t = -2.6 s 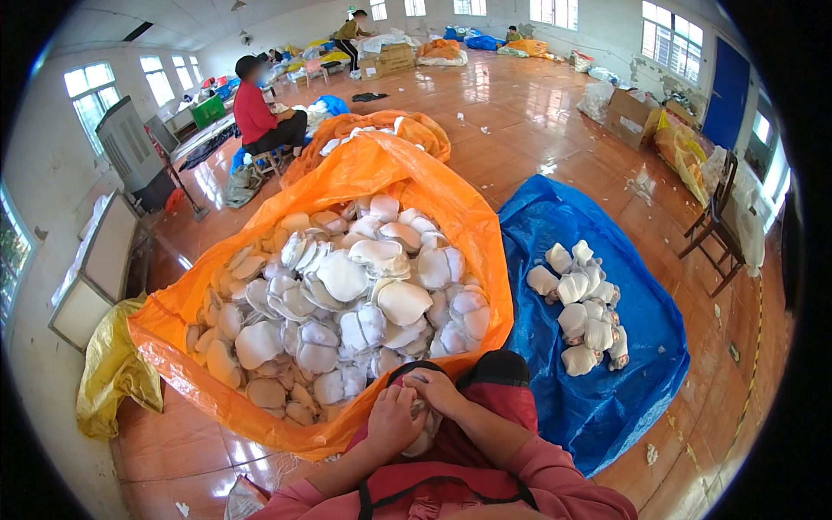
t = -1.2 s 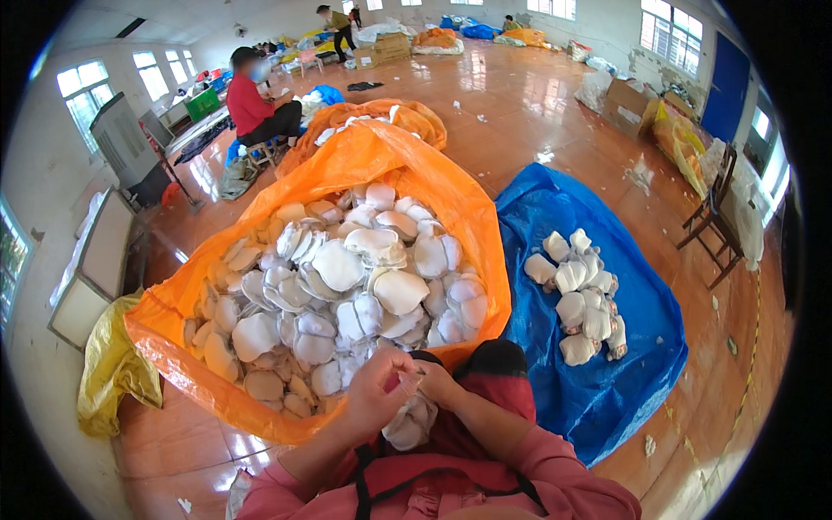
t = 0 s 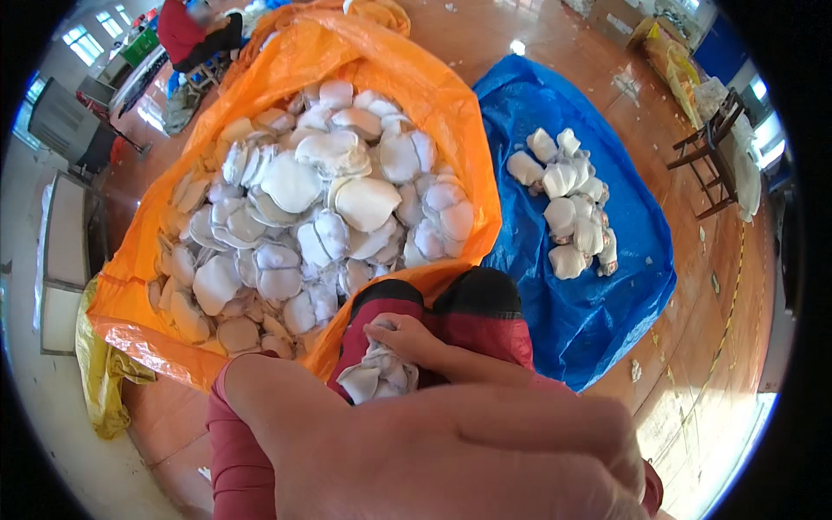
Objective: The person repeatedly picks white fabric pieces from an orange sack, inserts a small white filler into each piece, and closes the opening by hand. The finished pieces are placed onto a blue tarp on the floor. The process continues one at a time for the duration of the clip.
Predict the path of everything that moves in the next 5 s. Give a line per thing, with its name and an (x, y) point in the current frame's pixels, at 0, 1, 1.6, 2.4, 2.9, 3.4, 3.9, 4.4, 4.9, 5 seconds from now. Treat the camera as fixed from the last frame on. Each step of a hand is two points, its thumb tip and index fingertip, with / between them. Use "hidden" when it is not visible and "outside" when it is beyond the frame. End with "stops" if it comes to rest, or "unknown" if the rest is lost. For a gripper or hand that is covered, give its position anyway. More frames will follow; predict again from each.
white and grey fabric bundle: (380, 374) (390, 373) (384, 330) (360, 352) (374, 339) (370, 353) (366, 373) (377, 375) stops
right hand: (366, 329)/(367, 336) (393, 351)/(390, 337) (387, 304)/(384, 296) (366, 347)/(357, 318) (373, 329)/(372, 313) (373, 332)/(366, 320) (382, 353)/(375, 342) (378, 356)/(369, 340) (381, 355)/(368, 338) (385, 360)/(368, 344)

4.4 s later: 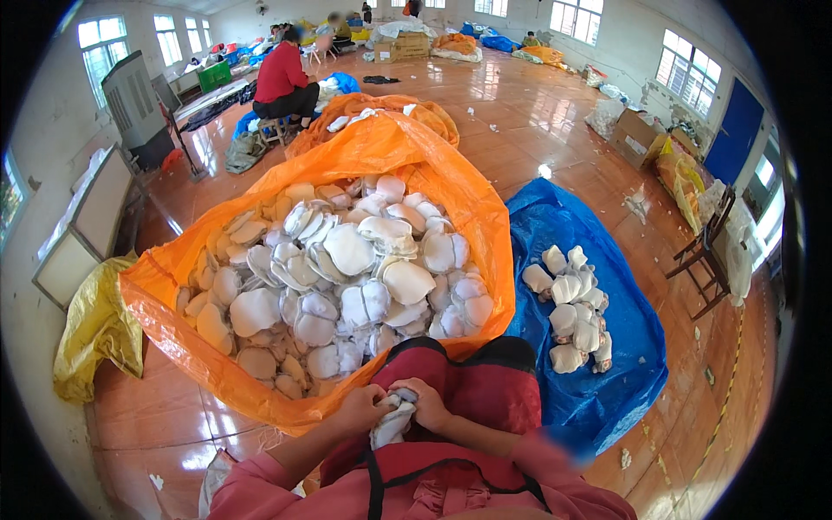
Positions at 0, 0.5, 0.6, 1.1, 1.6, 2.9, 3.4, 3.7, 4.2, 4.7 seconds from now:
white and grey fabric bundle: (394, 417) (394, 417) (395, 416) (392, 413) (393, 399) (408, 409) (433, 392) (425, 384) (415, 389) (413, 385)
left hand: (394, 408)/(386, 402) (387, 406)/(382, 398) (386, 407)/(382, 398) (385, 393)/(376, 391) (379, 382)/(387, 378) (406, 382)/(403, 387) (432, 375)/(418, 374) (425, 372)/(419, 365) (406, 385)/(403, 374) (404, 381)/(398, 368)
right hand: (397, 403)/(392, 387) (400, 403)/(392, 385) (403, 406)/(392, 390) (396, 395)/(389, 386) (405, 373)/(404, 362) (408, 408)/(403, 389) (419, 376)/(415, 370) (420, 374)/(422, 356) (429, 393)/(423, 368) (417, 382)/(421, 361)

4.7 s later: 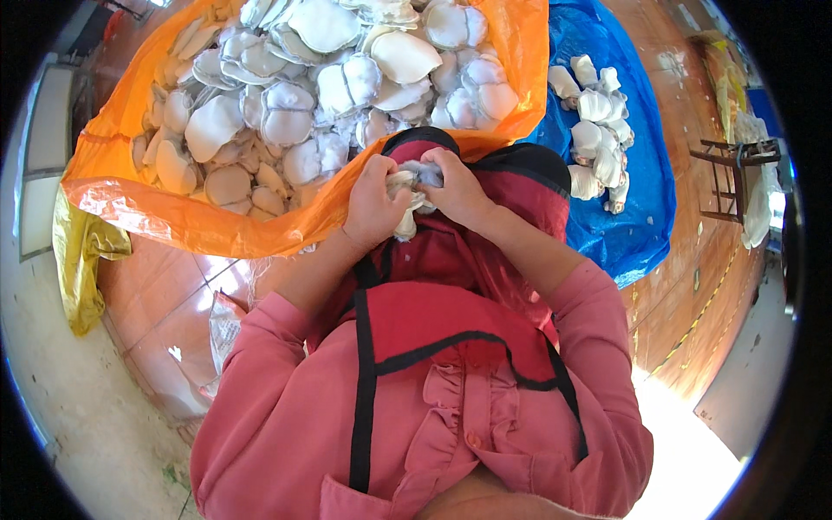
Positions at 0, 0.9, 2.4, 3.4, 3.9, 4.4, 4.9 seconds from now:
white and grey fabric bundle: (412, 194) (402, 183) (402, 189) (415, 174) (417, 205) (457, 217) (458, 200)
left hand: (402, 189)/(393, 172) (376, 177)/(385, 154) (392, 204)/(403, 191) (394, 189)/(407, 169) (417, 198)/(433, 158) (457, 201)/(440, 187) (449, 207)/(441, 173)
right hand: (417, 188)/(424, 160) (425, 158)/(421, 157) (411, 164)/(410, 163) (419, 150)/(413, 148) (427, 167)/(428, 139) (467, 133)/(473, 123) (462, 137)/(475, 123)

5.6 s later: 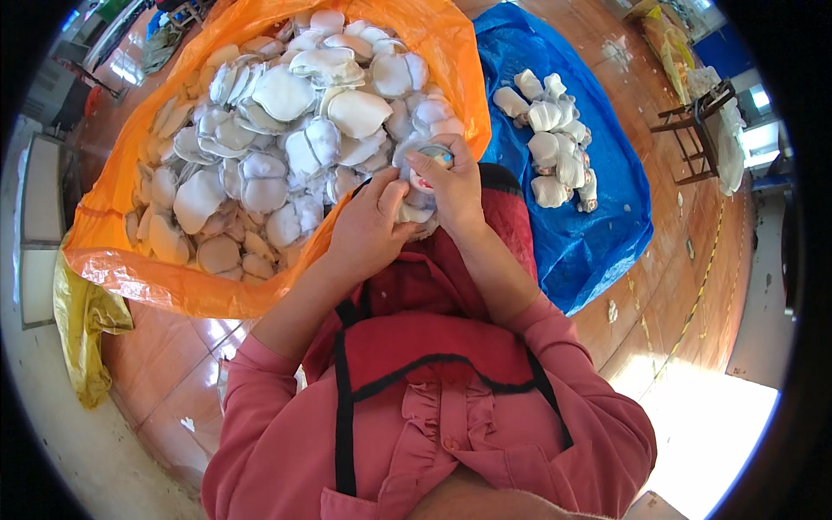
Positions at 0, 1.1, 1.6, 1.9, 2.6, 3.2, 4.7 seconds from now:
white and grey fabric bundle: (420, 198) (400, 228) (401, 249) (405, 248) (407, 255) (423, 250) (395, 315)
left hand: (408, 222)/(406, 192) (384, 204)/(388, 199) (402, 236)/(399, 218) (408, 247)/(389, 229) (383, 251)/(389, 234) (402, 255)/(405, 243) (372, 317)/(376, 308)
right hand: (413, 156)/(426, 144) (425, 214)/(409, 182) (410, 213)/(407, 200) (416, 199)/(412, 200) (414, 200)/(404, 205) (414, 210)/(406, 205) (409, 321)/(386, 298)

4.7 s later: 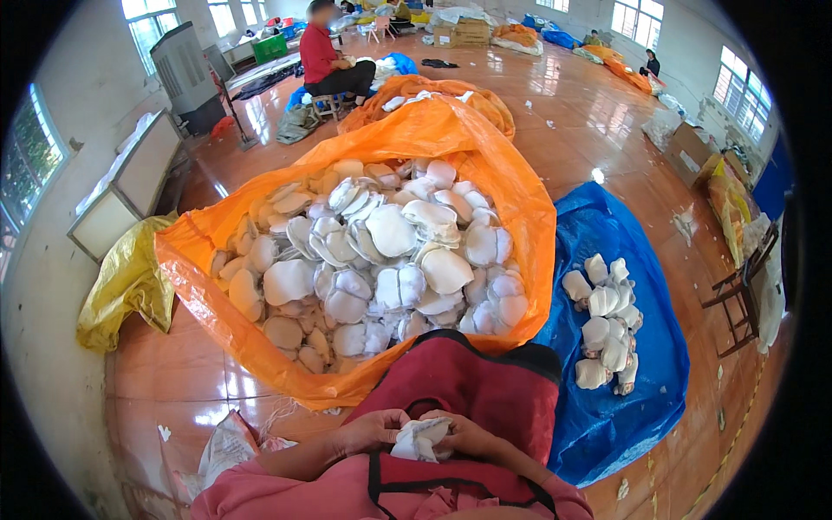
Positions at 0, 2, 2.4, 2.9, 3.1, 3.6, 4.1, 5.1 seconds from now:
white and grey fabric bundle: (420, 439) (430, 405) (416, 409) (410, 413) stops
left hand: (402, 433)/(407, 428) (421, 392)/(421, 383) (409, 394)/(411, 386) (399, 405)/(398, 394) (405, 410)/(407, 394) (404, 401)/(404, 391) (406, 402)/(410, 396) (410, 417)/(401, 404)
right hand: (429, 448)/(417, 425) (448, 395)/(441, 378) (429, 407)/(424, 389) (419, 411)/(411, 390) (418, 413)/(412, 391) (419, 411)/(411, 388) (426, 406)/(417, 385) (406, 394)/(407, 393)

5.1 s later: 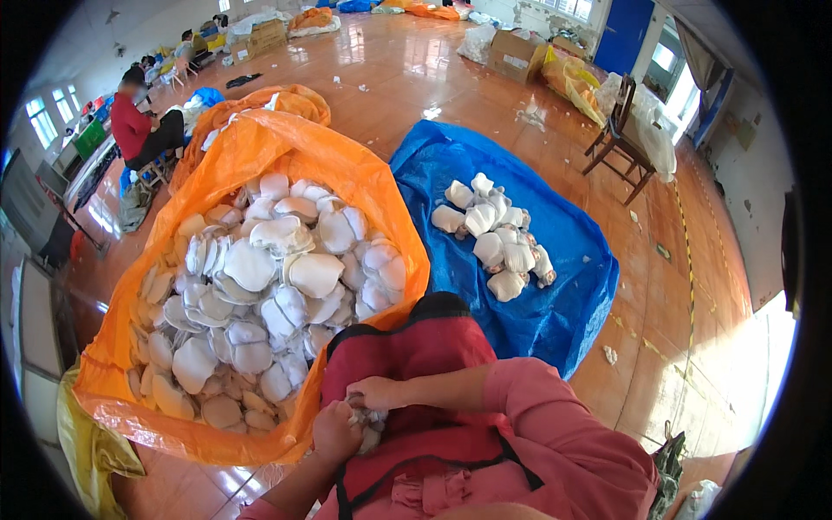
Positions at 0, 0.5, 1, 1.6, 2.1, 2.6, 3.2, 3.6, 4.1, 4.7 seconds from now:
white and grey fabric bundle: (368, 422) (358, 411) (359, 411) (357, 408) (349, 397) (339, 392) (345, 393) (338, 396) (354, 373) (342, 383)
left hand: (364, 422)/(348, 417) (364, 434)/(346, 405) (294, 395)/(281, 375) (350, 403)/(347, 390) (356, 417)/(332, 396) (346, 402)/(317, 388) (323, 393)/(325, 399) (308, 385)/(318, 385) (321, 386)/(326, 373) (329, 399)/(312, 373)
right hand: (347, 405)/(348, 403) (368, 396)/(359, 386) (384, 405)/(370, 392) (379, 400)/(366, 390) (370, 401)/(348, 378) (363, 389)/(353, 374) (363, 395)/(353, 370) (362, 391)/(341, 374) (360, 365)/(352, 355) (366, 362)/(357, 334)

